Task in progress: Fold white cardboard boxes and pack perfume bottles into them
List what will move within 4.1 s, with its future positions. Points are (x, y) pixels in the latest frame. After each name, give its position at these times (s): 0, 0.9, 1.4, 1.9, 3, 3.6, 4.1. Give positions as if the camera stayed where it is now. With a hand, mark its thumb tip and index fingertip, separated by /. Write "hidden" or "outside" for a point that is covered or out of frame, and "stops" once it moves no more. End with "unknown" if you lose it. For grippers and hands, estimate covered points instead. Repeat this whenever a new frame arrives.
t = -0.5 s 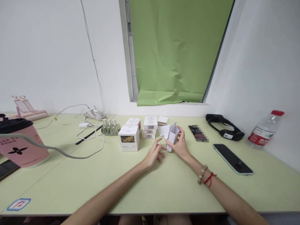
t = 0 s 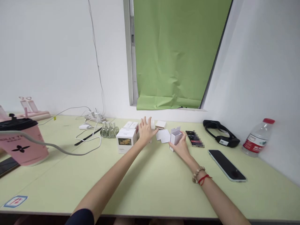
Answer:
white cardboard insert: (175, 137) (178, 139) (173, 144) (179, 138) (181, 139) (177, 141) hidden
white perfume box with green flower picture: (151, 132) (159, 144) (156, 161) (152, 137) (164, 147) (170, 145) (161, 146)
left hand: (157, 128)/(150, 118) (162, 152)/(161, 140) (163, 158)/(157, 152) (153, 142)/(150, 134) (162, 157)/(166, 149) (165, 159)/(168, 154) (160, 151)/(159, 139)
right hand: (170, 142)/(180, 131) (173, 138)/(183, 128) (169, 145)/(175, 131) (185, 134)/(174, 133) (182, 139)/(176, 132) (169, 146)/(179, 131) (166, 146)/(167, 137)

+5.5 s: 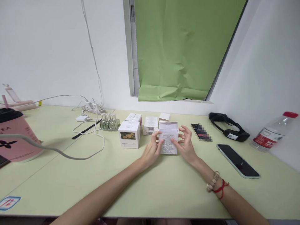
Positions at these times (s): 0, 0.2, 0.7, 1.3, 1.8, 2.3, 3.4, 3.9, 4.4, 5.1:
white perfume box with green flower picture: (168, 139) (168, 139) (168, 137) (167, 137) (167, 136) (167, 137) (185, 140) (186, 140) (182, 140) (166, 141)
glass perfume bottle: (104, 123) (104, 123) (104, 123) (103, 122) (105, 122) (104, 121) (103, 124) (103, 125) (105, 124) (112, 126)
left hand: (162, 141)/(161, 133) (163, 141)/(160, 133) (162, 140)/(160, 132) (117, 129)/(108, 123) (115, 127)/(110, 120) (115, 128)/(112, 121) (120, 133)/(119, 129) (105, 128)/(106, 122) (118, 133)/(114, 130) (120, 121)/(109, 123)
right hand: (172, 140)/(181, 127) (172, 140)/(180, 127) (171, 140)/(179, 133) (169, 142)/(179, 126) (170, 140)/(180, 126) (171, 141)/(172, 131) (181, 137)/(173, 136) (183, 136)/(175, 136) (188, 130)/(178, 131) (171, 138)/(172, 133)

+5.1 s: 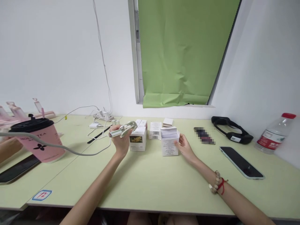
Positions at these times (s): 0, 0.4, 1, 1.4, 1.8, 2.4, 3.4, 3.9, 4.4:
glass perfume bottle: (123, 130) (168, 133) (170, 133) (169, 133) (169, 133) (167, 132) hidden hidden hidden
left hand: (130, 126)/(121, 128) (174, 137)/(167, 130) (174, 135)/(169, 131) (171, 133)/(165, 134) (172, 133)/(167, 135) (169, 134)/(168, 129) (164, 141)/(167, 140) (162, 140)/(164, 132) (160, 136)/(160, 132)
right hand: (175, 140)/(175, 136) (172, 144)/(174, 137) (172, 144)/(173, 135) (172, 144)/(172, 136) (172, 144)/(172, 135) (172, 144)/(176, 131) (172, 145)/(168, 137) (172, 145)/(174, 132) (175, 142)/(173, 137)

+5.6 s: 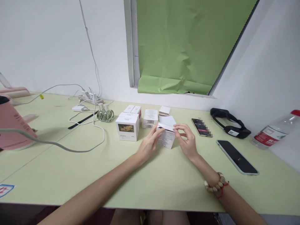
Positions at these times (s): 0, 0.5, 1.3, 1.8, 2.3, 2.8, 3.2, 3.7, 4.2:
white perfume box with green flower picture: (165, 136) (166, 137) (168, 138) (170, 139) (170, 140) (140, 139) (124, 139) (123, 136) (123, 136)
left hand: (159, 136)/(166, 129) (162, 139)/(164, 131) (168, 139)/(167, 132) (169, 141)/(169, 128) (172, 145)/(168, 127) (141, 138)/(136, 129) (124, 144)/(106, 123) (152, 180)/(158, 176) (171, 133)/(172, 124)
right hand: (176, 131)/(174, 130) (175, 131)/(170, 129) (175, 131)/(170, 129) (176, 131)/(170, 133) (173, 137)/(173, 125) (159, 150)/(154, 138) (157, 154)/(152, 144) (167, 140)/(167, 134) (170, 137)/(168, 130)

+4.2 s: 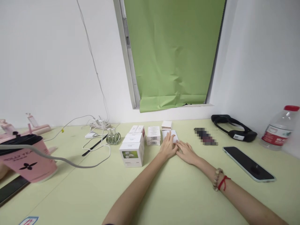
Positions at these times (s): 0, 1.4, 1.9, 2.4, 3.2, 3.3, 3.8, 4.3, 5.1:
white cardboard insert: (171, 136) (173, 149) (176, 150) (178, 144) (171, 141) (171, 141) (172, 141) (189, 140) (185, 143)
white perfume box with green flower picture: (154, 133) (154, 133) (154, 133) (154, 133) (154, 133) (154, 133) (154, 133) (154, 133) (168, 148)
left hand: (176, 146)/(176, 137) (181, 160)/(177, 141) (180, 160)/(171, 139) (180, 158)/(167, 139) (168, 150)/(159, 136) (169, 150)/(159, 136) (167, 151)/(159, 137) (173, 154)/(171, 139) (167, 146)/(164, 144)
right hand: (176, 151)/(174, 144) (176, 143)/(175, 136) (173, 149)/(179, 133) (174, 147)/(174, 145) (182, 139)/(178, 140) (182, 139)/(178, 140) (177, 143)/(181, 135) (188, 136)/(193, 136) (185, 135)/(183, 137)

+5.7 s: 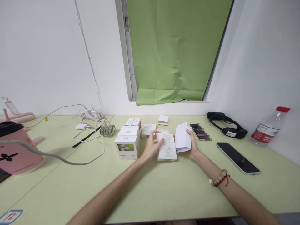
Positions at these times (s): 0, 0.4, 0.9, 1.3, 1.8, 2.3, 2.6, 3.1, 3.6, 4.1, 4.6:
white perfume box with green flower picture: (127, 148) (127, 148) (127, 148) (127, 148) (127, 148) (127, 148) (127, 148) (127, 148) (127, 148) (128, 146) (133, 131)
white cardboard insert: (183, 137) (186, 133) (188, 132) (188, 130) (178, 133) hidden hidden hidden hidden hidden hidden
white perfume box with green flower picture: (166, 147) (166, 136) (169, 137) (173, 138) (174, 137) (169, 141) (169, 141) (179, 137) (188, 137) (186, 139) (183, 141)
white perfume box with yellow flower picture: (128, 133) (128, 133) (128, 133) (128, 133) (128, 133) (128, 133) (128, 133) (128, 133) (128, 133) (129, 133) (133, 122)
white perfume box: (129, 128) (129, 128) (129, 128) (129, 128) (129, 128) (129, 128) (129, 128) (129, 128) (129, 128) (130, 128) (133, 119)
left hand: (164, 138)/(160, 132) (164, 145)/(169, 135) (167, 146)/(170, 141) (170, 148)/(172, 146) (174, 151)/(171, 140) (169, 146)/(167, 134) (166, 143)/(166, 135) (166, 146)/(167, 134) (163, 168)/(159, 169) (139, 154)/(127, 167) (143, 138)/(135, 148)
right hand: (185, 130)/(176, 132) (196, 126)/(182, 126) (198, 124)/(186, 124) (187, 131)/(189, 123) (172, 140)/(178, 129) (174, 140)/(172, 134) (173, 141)/(172, 134) (184, 130)/(178, 131) (185, 132)/(173, 135) (183, 135)/(172, 137) (185, 133)/(171, 139)

